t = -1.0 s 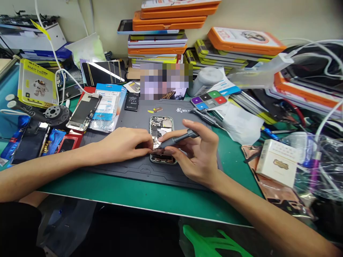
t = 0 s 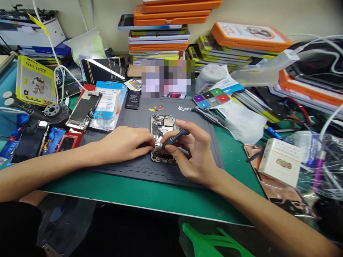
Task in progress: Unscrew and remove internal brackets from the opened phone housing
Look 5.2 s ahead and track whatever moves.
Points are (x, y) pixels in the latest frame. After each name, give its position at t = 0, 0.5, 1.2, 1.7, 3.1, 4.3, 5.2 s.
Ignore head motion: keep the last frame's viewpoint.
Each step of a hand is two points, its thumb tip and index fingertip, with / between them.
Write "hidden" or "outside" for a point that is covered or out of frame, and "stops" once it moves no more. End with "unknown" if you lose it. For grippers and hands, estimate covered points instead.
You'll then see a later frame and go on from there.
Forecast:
gray precision screwdriver: (174, 139) (170, 148) (179, 141) (193, 134) stops
left hand: (149, 149)/(151, 148) (150, 149)/(151, 148) (152, 149)/(154, 151) (151, 151)/(153, 153) (155, 157)/(155, 156) (147, 139)/(149, 140) (126, 123)/(127, 125)
right hand: (167, 149)/(175, 124) (173, 156)/(171, 138) (168, 150)/(188, 129) (177, 143)/(205, 120) (179, 144)/(210, 120) (181, 144)/(207, 120) (180, 145)/(204, 120)

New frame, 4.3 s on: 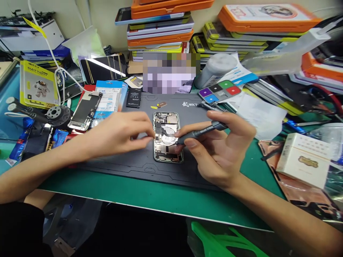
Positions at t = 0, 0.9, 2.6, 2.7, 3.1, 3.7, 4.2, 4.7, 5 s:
gray precision screwdriver: (197, 133) (196, 132) (191, 133) (193, 133) (194, 133) (193, 137) (183, 139) (183, 135) (174, 131)
left hand: (148, 139)/(151, 140) (127, 122)/(128, 124) (126, 124)/(128, 126) (126, 124)/(130, 126) (129, 120)/(132, 121) (152, 151)/(146, 152) (150, 152)/(145, 151) (147, 151)/(142, 155) (146, 151)/(141, 154)
right hand: (183, 143)/(211, 117) (183, 144)/(208, 117) (180, 145)/(206, 117) (180, 145)/(205, 118) (182, 144)/(206, 117) (181, 146)/(202, 118) (176, 149)/(182, 125) (174, 144)/(192, 117) (169, 139)/(177, 115)

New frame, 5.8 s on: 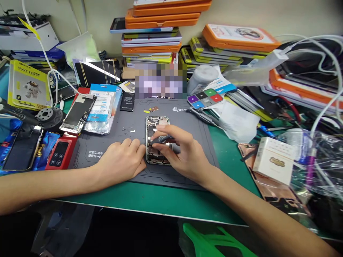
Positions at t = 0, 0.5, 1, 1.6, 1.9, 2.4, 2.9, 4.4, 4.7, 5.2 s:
gray precision screwdriver: (162, 139) (165, 143) (165, 139) (172, 139) (197, 130) (194, 121) (172, 130) stops
black precision screwdriver: hidden hidden hidden hidden hidden hidden (198, 113) (161, 150) stops
right hand: (156, 146)/(158, 126) (163, 147)/(158, 125) (161, 147)/(166, 123) (170, 144)/(173, 122) (180, 136)/(192, 109) (186, 122)/(183, 115) (204, 116)/(205, 115) (163, 157)/(156, 143) (167, 155)/(159, 139) (163, 155)/(154, 140)

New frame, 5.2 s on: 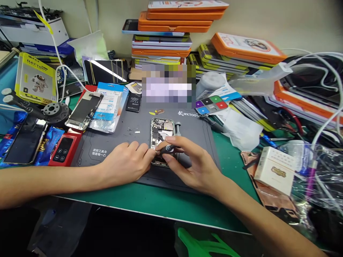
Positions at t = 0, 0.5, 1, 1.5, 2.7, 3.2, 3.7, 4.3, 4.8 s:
black precision screwdriver: (167, 149) (170, 148) (172, 147) (184, 147) (170, 151) (171, 147) stops
right hand: (169, 157)/(164, 141) (175, 157)/(177, 138) (179, 156)/(181, 134) (184, 153)/(194, 129) (163, 152)/(158, 150) (161, 149)/(159, 151) stops

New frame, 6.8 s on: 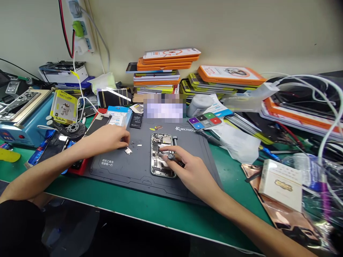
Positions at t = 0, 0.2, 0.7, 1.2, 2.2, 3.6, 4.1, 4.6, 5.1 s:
black precision screwdriver: (171, 156) (172, 157) (171, 157) (174, 153) (193, 139) hidden (195, 139) stops
dark gray precision screwdriver: hidden hidden hidden hidden hidden (187, 140) (182, 155) (171, 160) (169, 162)
left hand: (125, 143)/(126, 145) (126, 144)/(126, 146) (125, 145)/(126, 147) (123, 142)/(127, 146) (154, 175)/(154, 168) (154, 175)/(151, 173) stops
right hand: (165, 157)/(160, 152) (166, 158)/(160, 153) (165, 159)/(161, 153) (167, 154)/(164, 148) (192, 139)/(187, 130) (185, 144)/(186, 129) (179, 162)/(185, 145) (172, 166)/(172, 149) (167, 166)/(164, 154)

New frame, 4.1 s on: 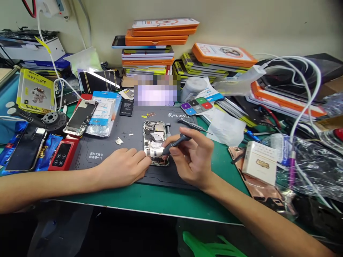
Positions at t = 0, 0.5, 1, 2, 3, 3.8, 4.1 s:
dark gray precision screwdriver: (176, 143) (164, 149) (162, 152) (168, 148) (169, 149) (170, 150) (169, 154)
right hand: (172, 151)/(181, 132) (164, 156)/(167, 138) (159, 156)/(157, 143) (164, 155)/(170, 135) (170, 155)/(169, 138) (171, 156)/(169, 140) (165, 160)/(166, 147)

